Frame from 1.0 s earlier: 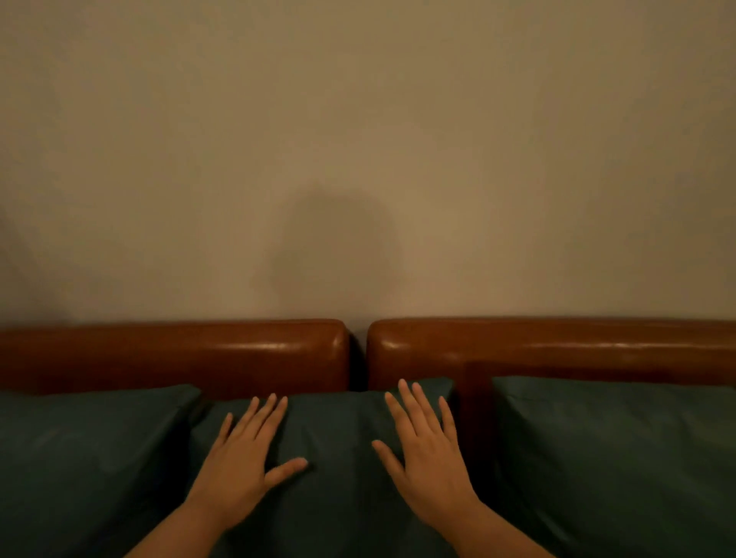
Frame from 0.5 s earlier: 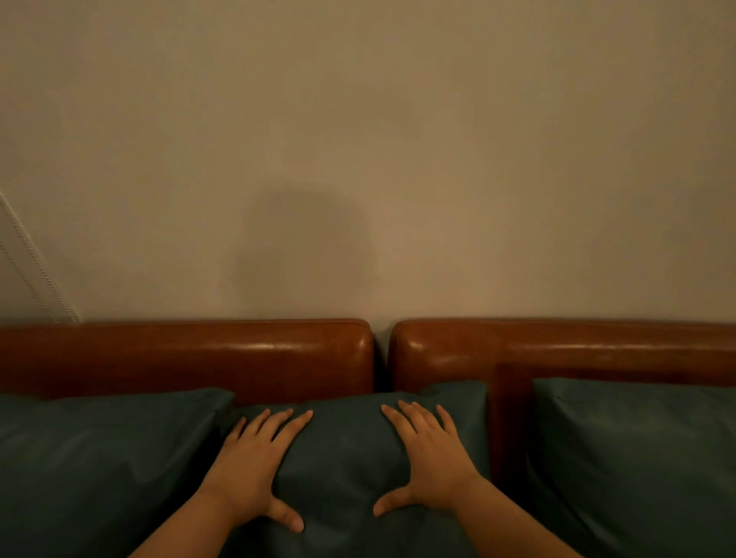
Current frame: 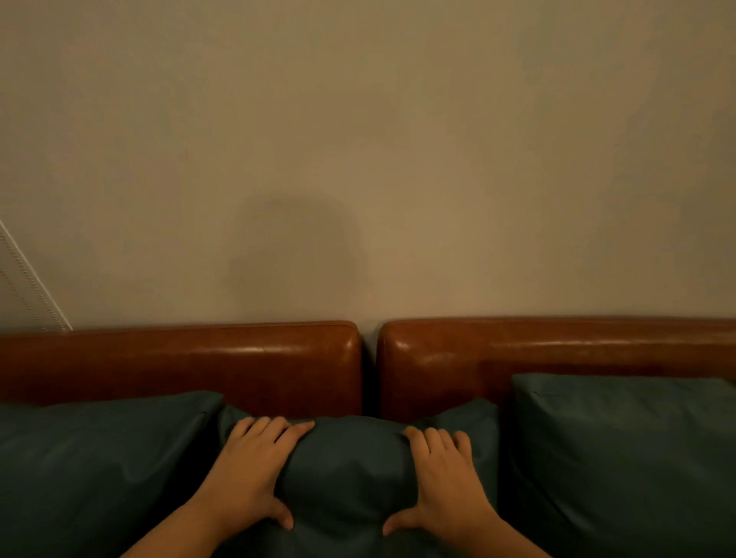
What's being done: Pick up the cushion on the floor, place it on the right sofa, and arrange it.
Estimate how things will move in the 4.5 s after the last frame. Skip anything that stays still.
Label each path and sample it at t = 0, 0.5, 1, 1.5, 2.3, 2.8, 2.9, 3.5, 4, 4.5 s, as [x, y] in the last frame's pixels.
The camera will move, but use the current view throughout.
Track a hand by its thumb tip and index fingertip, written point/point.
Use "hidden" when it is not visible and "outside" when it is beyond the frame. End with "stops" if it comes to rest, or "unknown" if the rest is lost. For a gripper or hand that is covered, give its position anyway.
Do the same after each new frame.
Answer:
dark teal square cushion: [354, 489] [364, 485] [370, 496] [372, 491] [380, 474] stops
dark teal square cushion: [92, 481] [92, 481] [92, 481] [92, 481] [92, 481] [92, 481] [92, 481] [78, 505] [88, 468] [61, 473]
left hand: [300, 540]/[317, 422] [322, 524]/[312, 408] [319, 517]/[304, 391] [305, 544]/[311, 407] [318, 517]/[303, 471] outside/[81, 541] outside outside outside outside
right hand: [378, 528]/[401, 422] [394, 539]/[414, 419] [424, 508]/[454, 394] [444, 530]/[432, 407] [446, 553]/[433, 471] outside outside outside/[90, 408] [103, 501]/[129, 376] [124, 511]/[132, 390]

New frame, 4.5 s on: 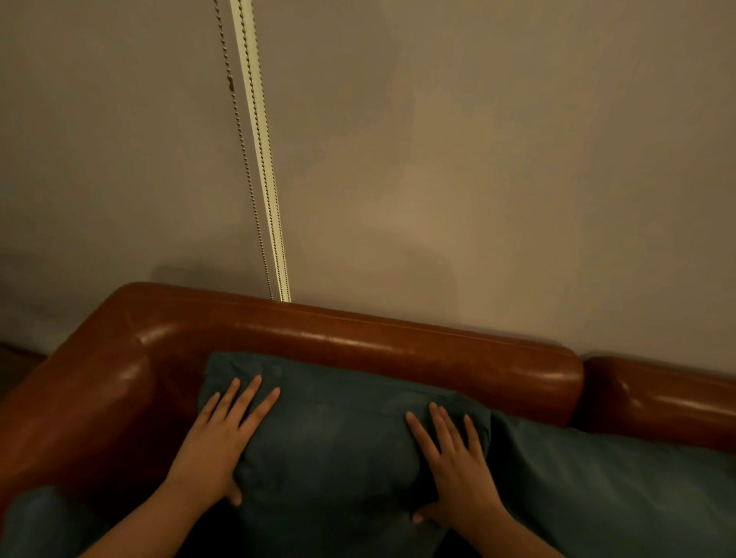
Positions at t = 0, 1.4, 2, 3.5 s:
dark teal square cushion: [339, 458] [330, 509] stops
dark teal square cushion: [48, 529] outside outside outside
left hand: [253, 496]/[270, 385] outside outside outside
right hand: [410, 513]/[417, 409] outside/[57, 516] outside/[71, 556] outside

